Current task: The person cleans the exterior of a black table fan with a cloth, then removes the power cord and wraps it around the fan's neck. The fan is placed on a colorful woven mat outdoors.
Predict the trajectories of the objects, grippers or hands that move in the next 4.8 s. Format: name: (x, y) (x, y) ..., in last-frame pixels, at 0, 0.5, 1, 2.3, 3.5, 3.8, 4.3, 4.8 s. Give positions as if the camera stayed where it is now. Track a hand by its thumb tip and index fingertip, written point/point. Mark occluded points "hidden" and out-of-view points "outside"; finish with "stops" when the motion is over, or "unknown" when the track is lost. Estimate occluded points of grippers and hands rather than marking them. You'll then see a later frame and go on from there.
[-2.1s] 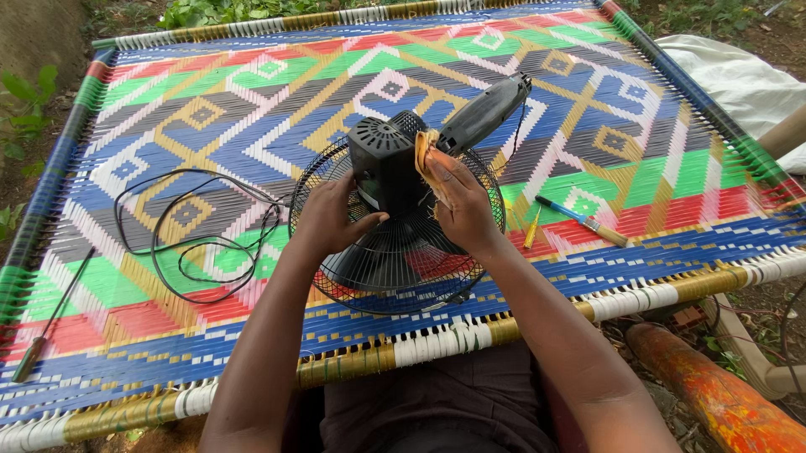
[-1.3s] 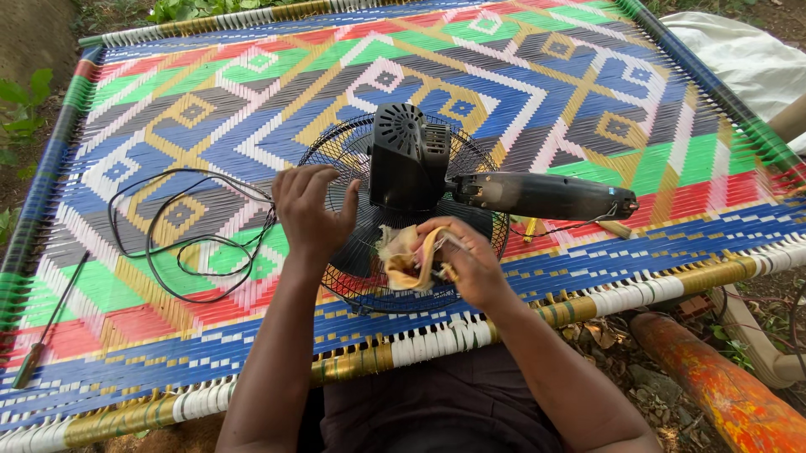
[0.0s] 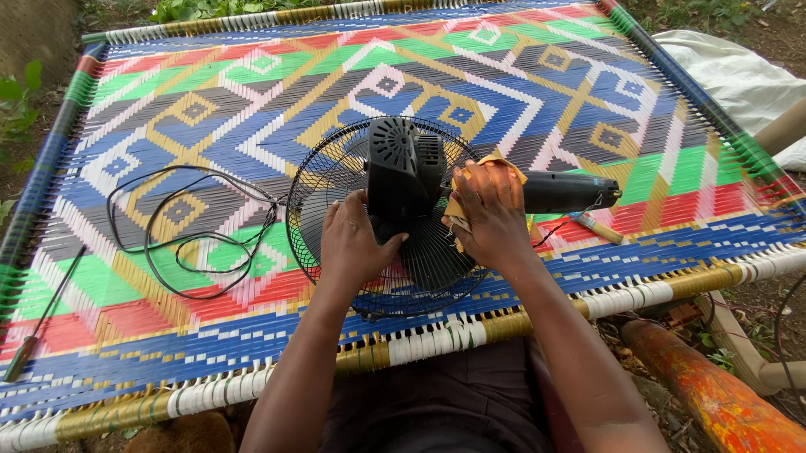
yellow-orange cleaning cloth: (485, 182) (484, 188) (459, 184) (585, 220) (521, 286) (492, 191) (528, 175) (568, 158)
left hand: (404, 237)/(364, 196) (405, 240)/(359, 190) (401, 237)/(357, 186) (400, 238)/(353, 193) (397, 237)/(345, 191) (400, 237)/(349, 189) stops
right hand: (443, 219)/(456, 171) (489, 206)/(492, 173) (465, 187)/(465, 166) (647, 187)/(612, 188) (504, 278)/(505, 262) (508, 203)/(523, 182) (555, 179)/(554, 175) (580, 169)/(592, 172)

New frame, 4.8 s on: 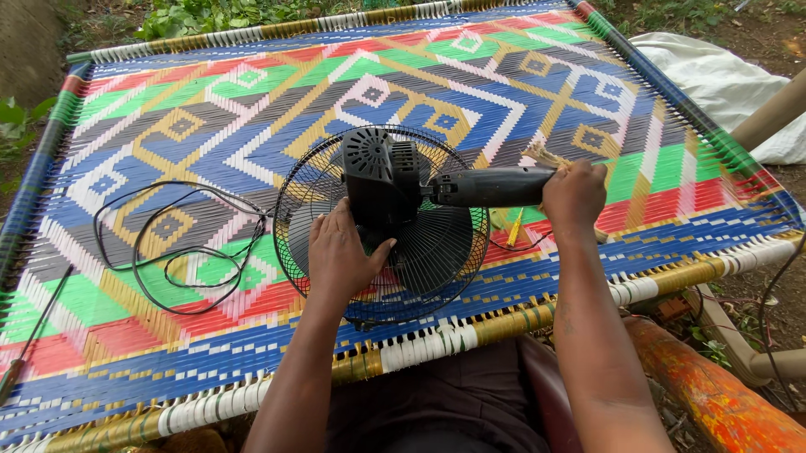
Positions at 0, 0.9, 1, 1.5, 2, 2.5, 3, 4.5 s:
yellow-orange cleaning cloth: (549, 159) (585, 158) (585, 152) (549, 157) (524, 155) (455, 171) (446, 173) (431, 205)
right hand: (561, 169)/(573, 172) (595, 160)/(604, 157) (590, 158)/(596, 154) (544, 173)/(549, 174) (537, 178)/(541, 175) (450, 182)/(451, 170) (430, 202)/(418, 166) (430, 202)/(431, 196)

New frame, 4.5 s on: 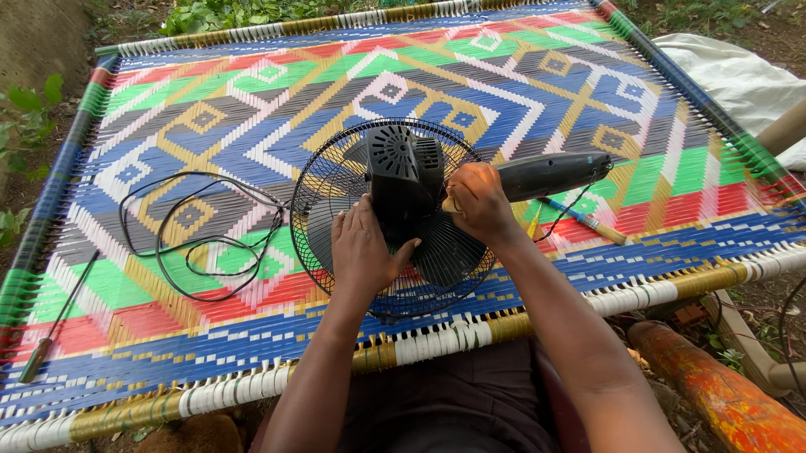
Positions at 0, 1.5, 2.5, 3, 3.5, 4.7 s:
yellow-orange cleaning cloth: (451, 199) (514, 182) (545, 156) (457, 168) (505, 161) (451, 169)
right hand: (449, 196)/(451, 190) (522, 188)/(529, 171) (552, 154)/(557, 148) (461, 171)/(466, 156) (510, 168)/(519, 152) (449, 191)/(456, 158)

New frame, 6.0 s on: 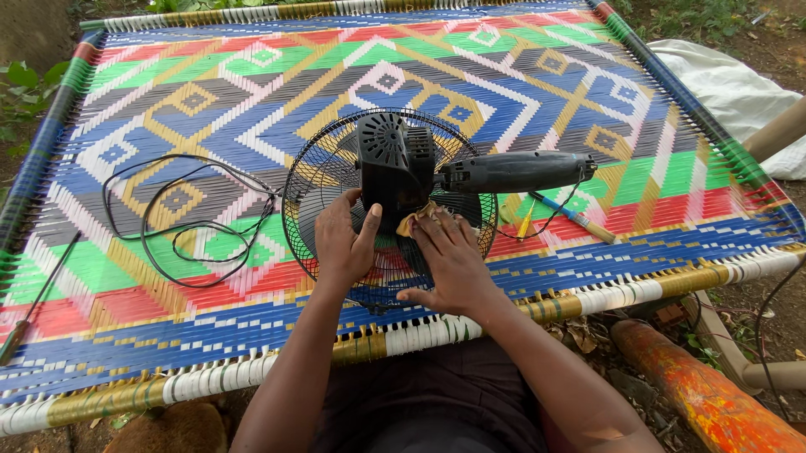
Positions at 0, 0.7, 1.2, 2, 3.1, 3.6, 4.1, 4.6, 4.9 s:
yellow-orange cleaning cloth: (418, 220) (376, 237) (401, 253) (394, 252) (439, 196) (419, 221) (437, 237) (436, 224) (441, 227)
left hand: (377, 207)/(358, 190) (337, 203)/(350, 185) (362, 215)/(356, 194) (364, 208)/(357, 186) (536, 311)/(484, 240) (353, 233)/(307, 198) (368, 252)/(319, 221) (405, 271)/(342, 241) (428, 282)/(369, 244)
right hand: (399, 294)/(417, 223) (345, 320)/(351, 254) (407, 290)/(388, 270) (409, 271)/(390, 249) (445, 208)/(442, 193) (423, 279)/(423, 230) (391, 262)/(405, 231) (413, 238)/(408, 217) (417, 239)/(405, 223)

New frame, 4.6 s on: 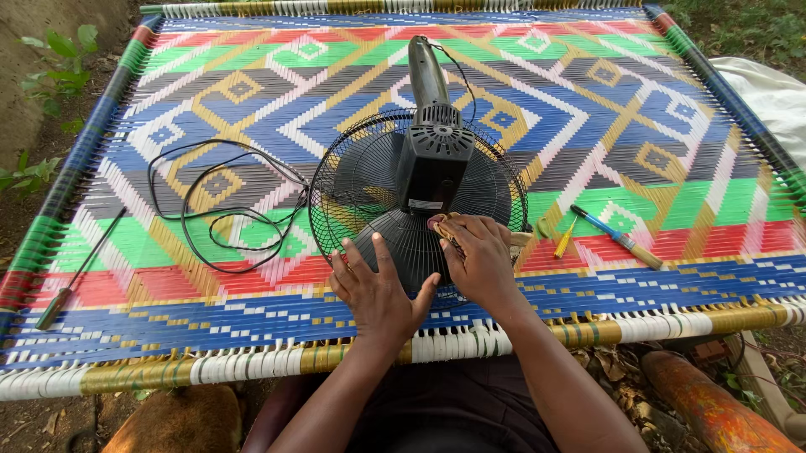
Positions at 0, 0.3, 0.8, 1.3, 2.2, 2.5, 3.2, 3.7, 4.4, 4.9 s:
yellow-orange cleaning cloth: (469, 232) (474, 234) (463, 227) (443, 218) (446, 217) (465, 238) (471, 241) (468, 241) (455, 236) (460, 243)
left hand: (432, 275)/(372, 238) (454, 289)/(399, 244) (455, 296)/(411, 249) (459, 296)/(415, 249) stops
right hand: (444, 242)/(441, 221) (448, 244)/(438, 226) (437, 239)/(437, 222) (442, 223)/(439, 217) (448, 214)/(452, 208) (434, 230)/(429, 221) (442, 232)/(437, 220) (437, 239)/(423, 227) (447, 240)/(449, 225) (474, 261)/(471, 249)

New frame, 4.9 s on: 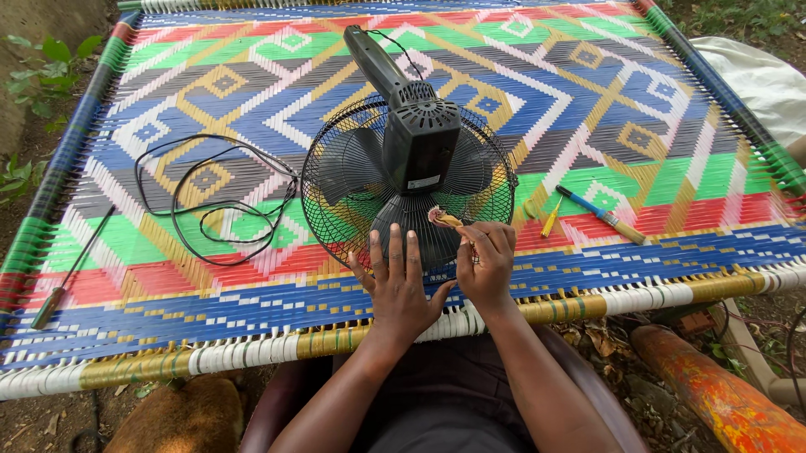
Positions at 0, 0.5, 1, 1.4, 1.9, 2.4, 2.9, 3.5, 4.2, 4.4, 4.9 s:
black table fan: (414, 166) (412, 164) (409, 164) (408, 164) (413, 167) (406, 168) (405, 166) (407, 174) (419, 155) (420, 161) (425, 149)
yellow-orange cleaning cloth: (451, 223) (466, 209) (457, 217) (452, 216) (455, 219) (464, 212) (459, 239) (452, 250) (478, 205) (474, 196) (408, 219)
left hand: (452, 281)/(410, 235) (456, 293)/(445, 261) (458, 304)/(454, 283) (460, 306)/(456, 288) (384, 239)/(346, 198) (393, 250)/(349, 217) (383, 244)/(343, 211) (361, 226)/(328, 198) (380, 231)/(331, 184) (406, 277)/(371, 214) (407, 268)/(381, 217)
right hand: (465, 240)/(461, 228) (466, 232)/(478, 213) (468, 235)/(474, 219) (460, 235)/(459, 221) (447, 243)/(456, 231) (425, 234)/(449, 192) (404, 250)/(401, 227) (404, 257)/(390, 233) (409, 218)/(421, 192) (442, 197)/(442, 187) (419, 258)/(403, 232)

